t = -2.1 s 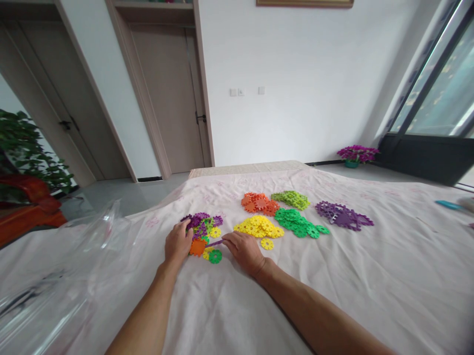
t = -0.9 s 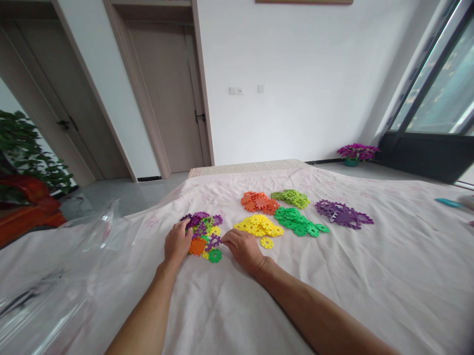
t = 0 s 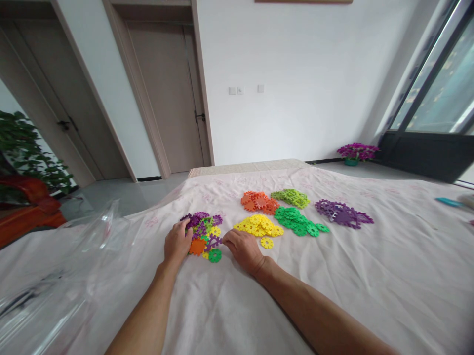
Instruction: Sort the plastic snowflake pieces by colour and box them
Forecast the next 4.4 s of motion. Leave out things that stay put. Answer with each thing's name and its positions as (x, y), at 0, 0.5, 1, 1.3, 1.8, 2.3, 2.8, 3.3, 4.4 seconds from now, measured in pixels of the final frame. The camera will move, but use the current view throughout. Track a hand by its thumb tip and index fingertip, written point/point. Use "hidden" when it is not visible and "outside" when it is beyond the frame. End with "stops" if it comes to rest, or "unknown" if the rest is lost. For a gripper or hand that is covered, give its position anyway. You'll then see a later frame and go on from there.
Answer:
purple branched snowflake piece: (213, 242) (218, 235) (306, 195) (331, 201) hidden hidden hidden hidden hidden
purple branched snowflake piece: hidden hidden hidden hidden hidden (209, 233) (215, 236) (219, 239) (324, 194)
left hand: (189, 228)/(190, 219) (189, 228)/(190, 220) (189, 228)/(190, 220) (189, 228)/(190, 220) (190, 228)/(189, 220) (200, 231)/(193, 218) (209, 236)/(210, 232) (214, 235)/(211, 235) (186, 226)/(190, 220)
right hand: (223, 242)/(223, 245) (230, 235)/(226, 239) (310, 201)/(316, 199) (333, 207)/(340, 209) (316, 204)/(319, 198) (229, 243)/(218, 237) (224, 250)/(217, 243) (226, 241)/(226, 240) (322, 201)/(324, 205)

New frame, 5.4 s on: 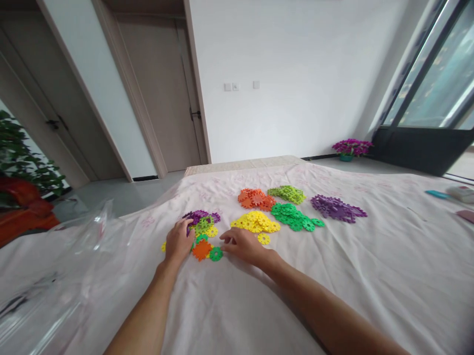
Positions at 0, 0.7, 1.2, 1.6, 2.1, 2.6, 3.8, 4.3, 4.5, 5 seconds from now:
green round snowflake piece: (216, 253) (229, 227) (288, 207) hidden hidden hidden hidden hidden hidden hidden
lime green snowflake piece: hidden hidden hidden hidden hidden hidden (257, 197) (295, 195) hidden hidden
pile of green snowflake pieces: (294, 217) (294, 217) (294, 217) (294, 217) (294, 217) (294, 217) (294, 217) (294, 217) (294, 211) (286, 209)
right hand: (223, 248)/(220, 241) (234, 226)/(233, 227) (291, 206)/(290, 203) (268, 207)/(276, 203) (259, 200)/(265, 200) (258, 202)/(253, 197) (261, 202)/(259, 200) (298, 196)/(301, 192) (305, 207)/(305, 205) (285, 207)/(285, 201)

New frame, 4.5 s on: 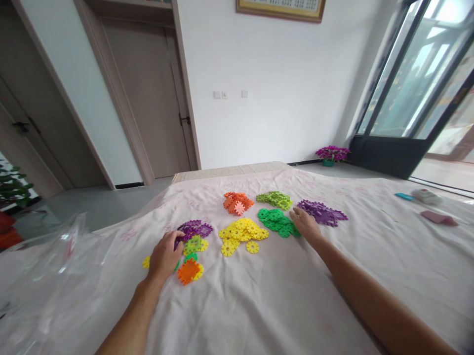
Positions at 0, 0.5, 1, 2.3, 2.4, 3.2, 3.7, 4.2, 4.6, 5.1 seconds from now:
pile of yellow snowflake pieces: (243, 232) (243, 232) (243, 232) (250, 230) (248, 230) (253, 232) (247, 237) stops
left hand: (179, 242)/(183, 236) (179, 242)/(183, 235) (179, 242)/(184, 235) (257, 257)/(242, 220) (257, 256)/(243, 219) (256, 248)/(246, 219) (229, 229)/(228, 217) (173, 235)/(170, 226) (181, 240)/(180, 232) (165, 240)/(167, 236)
right hand: (292, 213)/(292, 211) (273, 213)/(273, 208) (268, 224)/(263, 218) (253, 225)/(247, 217) (247, 229)/(242, 224) (254, 222)/(246, 217) (267, 222)/(263, 218) (266, 220)/(263, 213) (269, 218)/(265, 212) (239, 223)/(232, 219)

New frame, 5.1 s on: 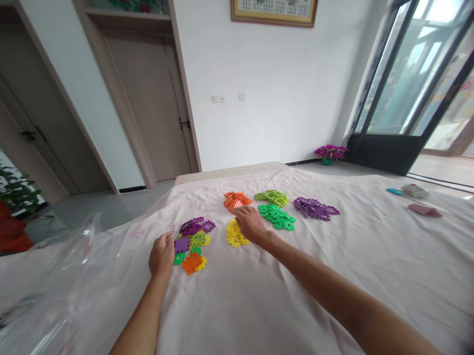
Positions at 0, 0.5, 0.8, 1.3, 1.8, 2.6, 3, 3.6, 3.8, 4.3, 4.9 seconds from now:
purple ring snowflake piece: hidden (202, 224) (202, 225) (283, 195) (310, 202) hidden hidden hidden hidden hidden hidden
lime green snowflake piece: (198, 239) (198, 239) (198, 239) (198, 239) (198, 239) (198, 239) (196, 244) (252, 201) (269, 193) hidden hidden
right hand: (237, 219)/(232, 216) (210, 232)/(206, 231) (214, 229)/(208, 228) (283, 195)/(283, 190) (311, 201)/(313, 200) (208, 242)/(204, 236) (199, 250)/(200, 244) (253, 204)/(254, 200) (270, 195)/(274, 191) (247, 209)/(242, 207) (205, 248)/(205, 248)

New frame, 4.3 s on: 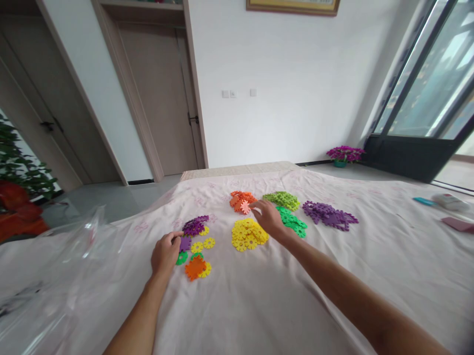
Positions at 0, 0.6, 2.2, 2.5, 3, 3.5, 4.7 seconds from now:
orange square snowflake piece: (196, 268) (196, 268) (193, 268) (212, 237) (247, 198) hidden hidden
yellow round snowflake piece: (206, 269) (206, 269) (206, 269) (206, 269) (206, 269) (206, 269) (247, 220)
right hand: (255, 211)/(250, 208) (209, 250)/(209, 249) (194, 275)/(198, 269) (216, 233)/(213, 235) (251, 196)/(248, 194) (209, 256)/(205, 251) (245, 216)/(242, 217)

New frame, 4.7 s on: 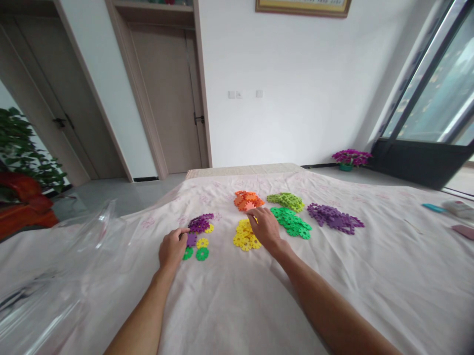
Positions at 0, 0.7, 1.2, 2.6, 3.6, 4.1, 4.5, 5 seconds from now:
green round snowflake piece: (202, 253) (206, 261) (240, 221) hidden hidden hidden hidden hidden
purple gear snowflake piece: hidden hidden hidden (220, 227) (244, 208) (318, 207) hidden hidden
purple ring snowflake piece: hidden hidden hidden hidden (185, 230) (183, 229) (187, 222) (195, 223)
left hand: (185, 234)/(189, 231) (185, 234)/(190, 230) (185, 234)/(190, 230) (214, 244)/(218, 228) (187, 233)/(191, 218) (179, 234)/(187, 220) (186, 226)/(186, 218) (191, 227)/(195, 220)
right hand: (250, 215)/(247, 216) (205, 271)/(204, 264) (242, 217)/(237, 216) (228, 236)/(225, 224) (251, 210)/(250, 209) (321, 207)/(322, 205) unknown

